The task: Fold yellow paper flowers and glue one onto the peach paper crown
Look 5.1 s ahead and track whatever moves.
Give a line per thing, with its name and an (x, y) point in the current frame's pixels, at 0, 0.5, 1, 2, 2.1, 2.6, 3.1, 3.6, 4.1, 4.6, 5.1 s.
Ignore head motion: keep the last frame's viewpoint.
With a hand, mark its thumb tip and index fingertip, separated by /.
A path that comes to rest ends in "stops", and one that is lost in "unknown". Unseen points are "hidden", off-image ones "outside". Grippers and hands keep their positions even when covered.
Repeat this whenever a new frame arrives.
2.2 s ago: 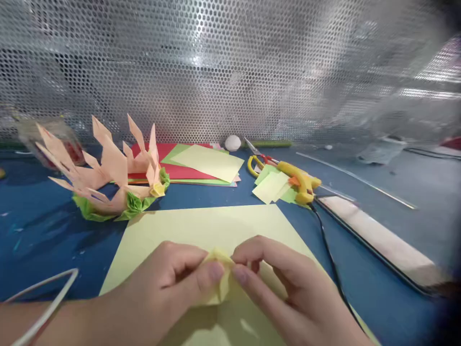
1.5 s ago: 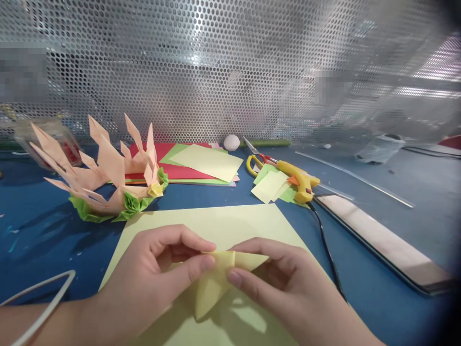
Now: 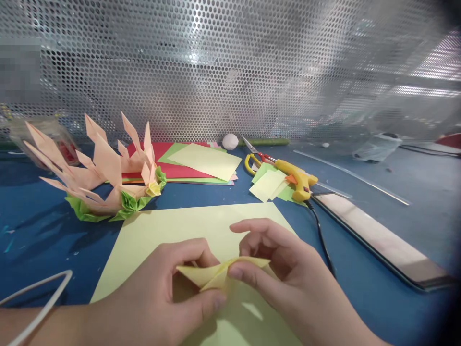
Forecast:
small folded yellow paper: (220, 273) (223, 261) (217, 264) (216, 266) (215, 266) (211, 265) (214, 280) (216, 281) (219, 267) (218, 262) (213, 278)
left hand: (234, 293)/(215, 295) (229, 261)/(223, 276) (229, 271)/(218, 281) (229, 268)/(224, 295) (227, 262)/(224, 290) (229, 301)/(207, 286) (225, 314)/(205, 299) (231, 312)/(211, 303) (225, 256)/(205, 279) (229, 267)/(216, 273) (223, 306)/(206, 301)
right hand: (227, 260)/(226, 238) (240, 254)/(251, 254) (255, 276)/(227, 273) (256, 299)/(216, 277) (259, 301)/(213, 285) (244, 296)/(212, 301) (228, 283)/(239, 298) (236, 277)/(243, 307) (247, 261)/(259, 301) (228, 277)/(235, 232) (219, 290)/(227, 299)

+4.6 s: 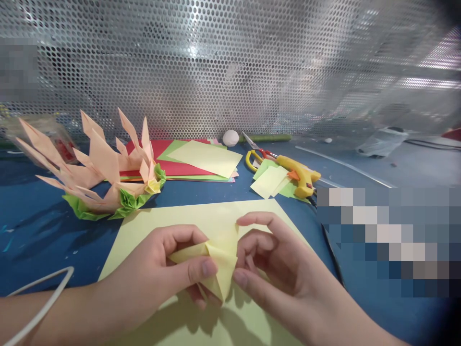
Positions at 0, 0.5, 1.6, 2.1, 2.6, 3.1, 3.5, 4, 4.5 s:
small folded yellow paper: (218, 260) (214, 277) (218, 271) (216, 272) (219, 265) (210, 264) (212, 259) (212, 268) (214, 266)
left hand: (230, 265)/(216, 271) (224, 305)/(207, 300) (200, 290)/(222, 245) (221, 250)/(216, 227) (219, 273)/(228, 260) (221, 284)/(220, 267) (222, 273)/(213, 265) (212, 279)/(213, 282) (218, 277)/(214, 275)
right hand: (229, 276)/(236, 230) (220, 288)/(228, 298) unknown

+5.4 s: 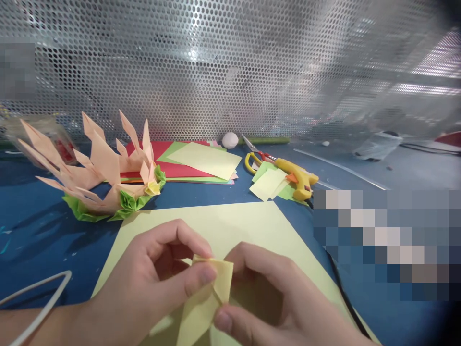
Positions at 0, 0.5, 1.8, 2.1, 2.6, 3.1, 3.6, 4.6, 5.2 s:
small folded yellow paper: (210, 293) (225, 271) (217, 273) (216, 281) (216, 284) (215, 294) (219, 282) (219, 286) (219, 295)
left hand: (215, 268)/(200, 264) (228, 279)/(229, 253) (231, 273)/(230, 281) (233, 290)/(227, 285) (223, 273)/(220, 292) (221, 277)/(217, 301) (228, 284)/(227, 286) (228, 287)/(229, 278) (235, 301)/(233, 286)
right hand: (213, 301)/(229, 297) (231, 263)/(226, 253) (243, 282)/(218, 286) (235, 295)/(211, 297) (216, 279)/(233, 290) (224, 283)/(235, 310) (227, 266)/(241, 294) (224, 277)/(239, 293) (214, 289)/(244, 305)

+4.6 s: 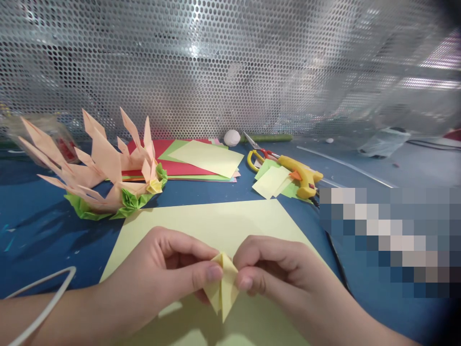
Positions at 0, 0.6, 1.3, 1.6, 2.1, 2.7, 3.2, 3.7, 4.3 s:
small folded yellow paper: (223, 284) (223, 294) (219, 290) (223, 291) (219, 299) (217, 301) (222, 295) (219, 287) (223, 284)
left hand: (232, 286)/(233, 277) (240, 300)/(238, 286) (216, 292)/(220, 285) (225, 288)/(227, 283) (222, 295)/(219, 296) (217, 295)/(209, 295) (235, 307)/(216, 302) (233, 281)/(220, 285) (224, 269)/(227, 300)
right hand: (228, 276)/(244, 292) (218, 289)/(249, 304) (218, 307)/(243, 304) (217, 310)/(246, 316) (218, 302)/(246, 326) (216, 329)/(244, 323) (226, 304)/(254, 328) (216, 299)/(238, 319) (229, 284)/(248, 321)

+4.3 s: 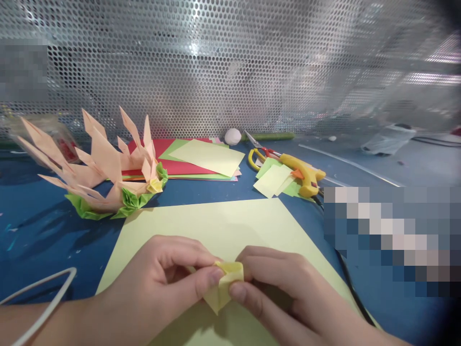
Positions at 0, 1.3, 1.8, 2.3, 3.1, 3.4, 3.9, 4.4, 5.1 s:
small folded yellow paper: (224, 284) (227, 284) (229, 268) (233, 273) (223, 264) (223, 266) (217, 270) (223, 256) (221, 256)
left hand: (225, 268)/(228, 300) (231, 275)/(212, 295) (226, 280)/(215, 288) (225, 271)/(216, 321) (233, 282)/(214, 278) (236, 290)/(210, 280) (228, 291)/(209, 289) (239, 280)/(225, 282) (237, 275)/(231, 279)
right hand: (230, 283)/(249, 321) (224, 273)/(239, 288) (230, 270)/(232, 281) (229, 283)/(235, 281) (234, 265)/(236, 273) (234, 266)/(242, 278) (230, 275)/(242, 285) (234, 256)/(242, 251) (234, 254)/(235, 249)

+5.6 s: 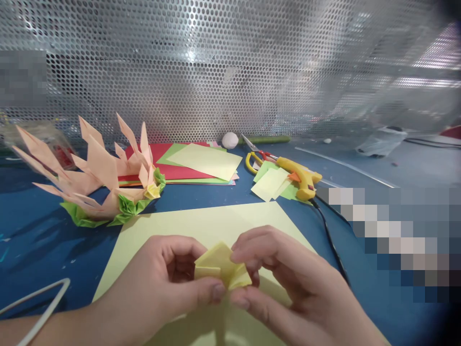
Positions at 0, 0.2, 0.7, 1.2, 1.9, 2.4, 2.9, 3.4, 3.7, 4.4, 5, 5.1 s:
small folded yellow paper: (221, 268) (220, 262) (220, 255) (226, 258) (228, 274) (220, 279) (217, 271) (217, 273) (217, 274) (221, 273) (216, 269) (215, 270)
left hand: (235, 301)/(222, 290) (235, 287)/(222, 288) (225, 254)/(220, 301) (223, 265)/(219, 306) (230, 288)/(213, 328) (224, 281)/(196, 310) (216, 275)/(213, 307) (213, 277)/(210, 305) (217, 278)/(211, 310) (226, 284)/(212, 323) (229, 285)/(216, 316) (228, 283)/(216, 310)
right hand: (229, 286)/(235, 269) (237, 279)/(232, 271) (244, 263)/(217, 242) (253, 260)/(237, 255) (252, 276)/(246, 285) (238, 300)/(243, 299) (214, 274)/(236, 283) (214, 284)/(240, 286) (216, 281)/(242, 291) (219, 281)/(250, 291) (221, 282)/(238, 293) (222, 279)/(235, 290)

